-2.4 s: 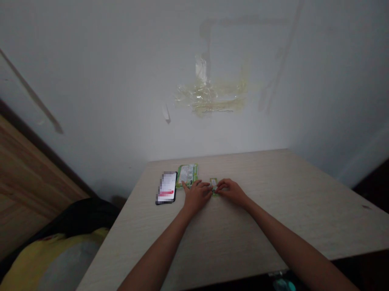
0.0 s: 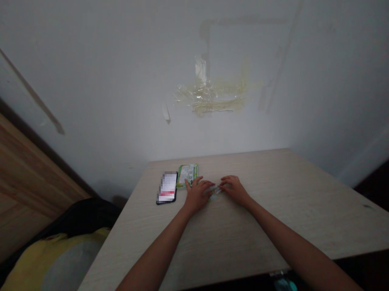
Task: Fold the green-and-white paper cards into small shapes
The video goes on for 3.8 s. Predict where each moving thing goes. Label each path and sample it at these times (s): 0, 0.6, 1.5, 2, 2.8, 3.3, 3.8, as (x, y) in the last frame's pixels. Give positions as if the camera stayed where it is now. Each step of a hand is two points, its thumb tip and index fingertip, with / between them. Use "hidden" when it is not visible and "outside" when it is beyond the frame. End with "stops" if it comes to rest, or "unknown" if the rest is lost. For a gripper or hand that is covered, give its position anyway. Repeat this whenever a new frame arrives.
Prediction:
small green-and-white paper card: (216, 191) (215, 183) (213, 185) (216, 191) stops
left hand: (211, 193)/(215, 185) (207, 188)/(208, 177) (208, 188)/(209, 186) (211, 192)/(213, 188) stops

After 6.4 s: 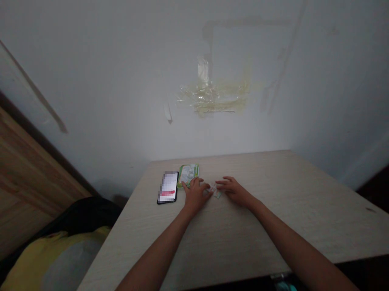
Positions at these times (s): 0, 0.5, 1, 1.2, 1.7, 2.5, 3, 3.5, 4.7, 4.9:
small green-and-white paper card: (214, 191) (214, 184) (215, 185) (216, 185) (217, 184) (216, 185) (216, 186) (216, 184) (221, 180) (220, 180)
left hand: (212, 193)/(210, 188) (215, 197)/(216, 191) (214, 194)/(215, 191) (213, 192)/(215, 191) (215, 197)/(215, 191) (214, 192)/(214, 190) (213, 192)/(214, 190) (213, 190)/(214, 187) (217, 193)/(221, 186) (217, 193)/(221, 185)
right hand: (228, 192)/(216, 188) (226, 191)/(215, 191) (221, 192)/(216, 190) (220, 193)/(217, 191) (218, 191)/(217, 190) (219, 191)/(217, 191) (220, 193)/(215, 193) (220, 193)/(215, 192) (227, 188)/(220, 186) (226, 188)/(220, 186)

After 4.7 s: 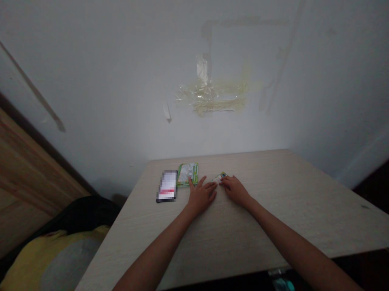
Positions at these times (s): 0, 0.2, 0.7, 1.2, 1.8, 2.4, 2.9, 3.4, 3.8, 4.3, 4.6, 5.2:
left hand: (216, 192)/(219, 184) (216, 191)/(219, 184) (216, 192)/(219, 183) (216, 192)/(216, 183) (213, 190)/(213, 184) (213, 191)/(215, 185) (213, 189)/(214, 184) stops

